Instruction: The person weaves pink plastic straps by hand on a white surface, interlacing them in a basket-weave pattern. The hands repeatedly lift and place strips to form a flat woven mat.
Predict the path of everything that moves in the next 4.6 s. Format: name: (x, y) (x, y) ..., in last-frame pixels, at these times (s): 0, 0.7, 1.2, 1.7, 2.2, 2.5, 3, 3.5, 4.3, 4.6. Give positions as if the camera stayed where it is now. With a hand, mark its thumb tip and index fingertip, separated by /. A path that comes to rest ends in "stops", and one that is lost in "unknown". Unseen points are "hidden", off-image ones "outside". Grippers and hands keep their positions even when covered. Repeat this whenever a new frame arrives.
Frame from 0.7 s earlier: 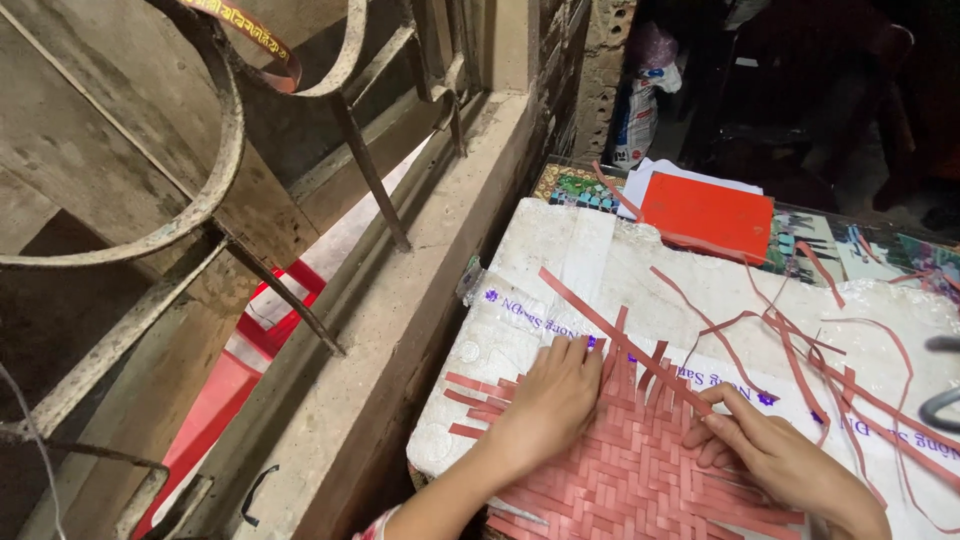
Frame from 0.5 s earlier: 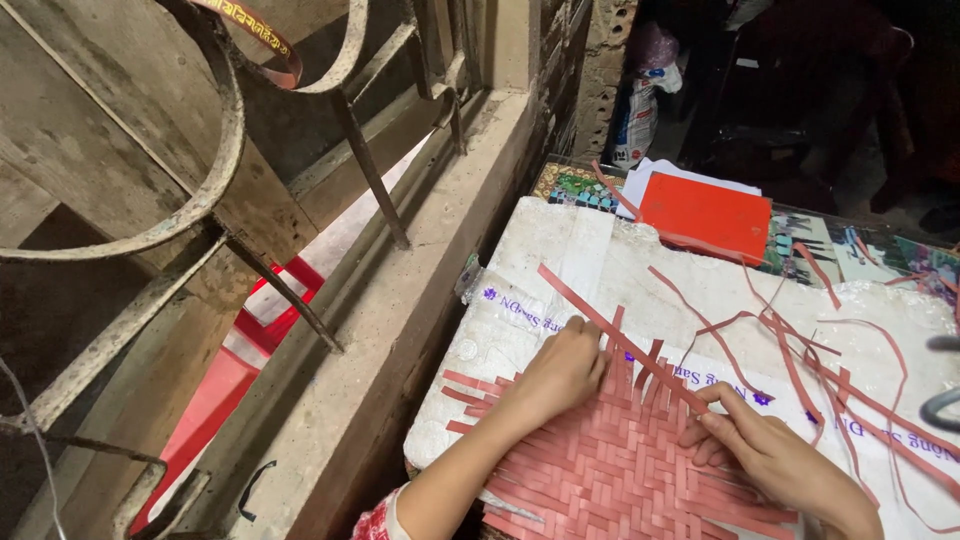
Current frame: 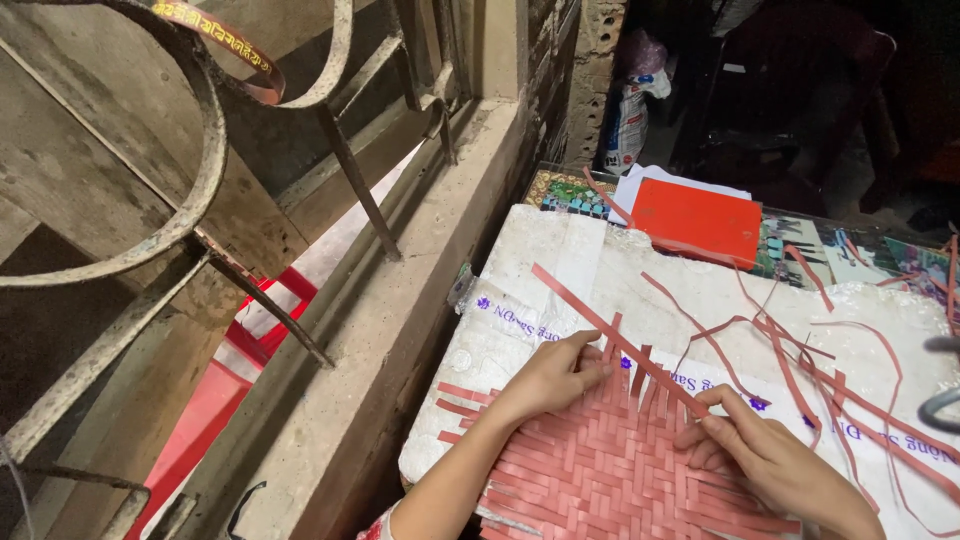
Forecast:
pink plastic strap: (621, 341) (660, 297) (630, 310) (652, 320) (653, 298) (656, 294) (602, 352) (581, 391) (614, 402) (618, 406)
pink woven mat: (618, 469) (619, 472) (622, 479) (619, 476) (621, 481) (623, 483) (625, 490) (625, 488) (625, 480) (627, 480)
left hand: (610, 367)/(599, 337) (634, 398)/(624, 357) (630, 401)/(649, 350) (628, 404)/(642, 343) (646, 428)/(650, 354) (642, 424)/(641, 400) (639, 422)/(652, 416) (650, 420)/(670, 420) (658, 417)/(642, 314) (611, 451)/(626, 363)
right hand: (707, 414)/(687, 421) (735, 380)/(717, 387) (702, 385)/(690, 394) (714, 385)/(700, 390) (714, 393)/(698, 403) (709, 392)/(692, 394) (681, 397)/(663, 401) (684, 400)/(660, 400) (699, 430)/(704, 437) (701, 431)/(707, 440)

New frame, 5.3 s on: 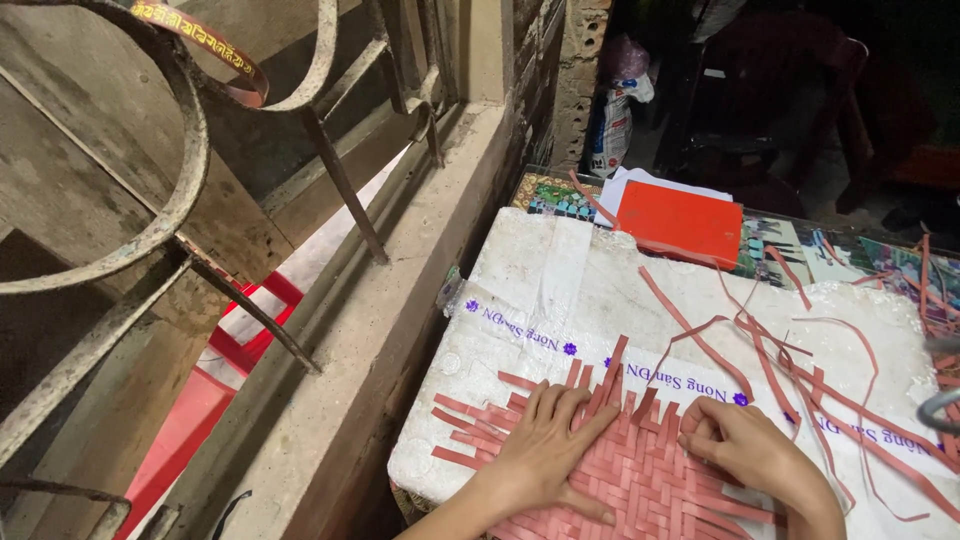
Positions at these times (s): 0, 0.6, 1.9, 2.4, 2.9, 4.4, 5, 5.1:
left hand: (613, 523)/(615, 406) (613, 522)/(618, 415) (612, 520)/(611, 410) (603, 509)/(589, 409) (583, 515)/(563, 398) outside/(617, 422) stops
right hand: (686, 439)/(699, 446) (688, 444)/(705, 451) (686, 449)/(705, 447) (653, 469)/(654, 447) (653, 473)/(656, 447) (659, 481)/(645, 441) (660, 498)/(644, 439) (660, 496)/(643, 440)

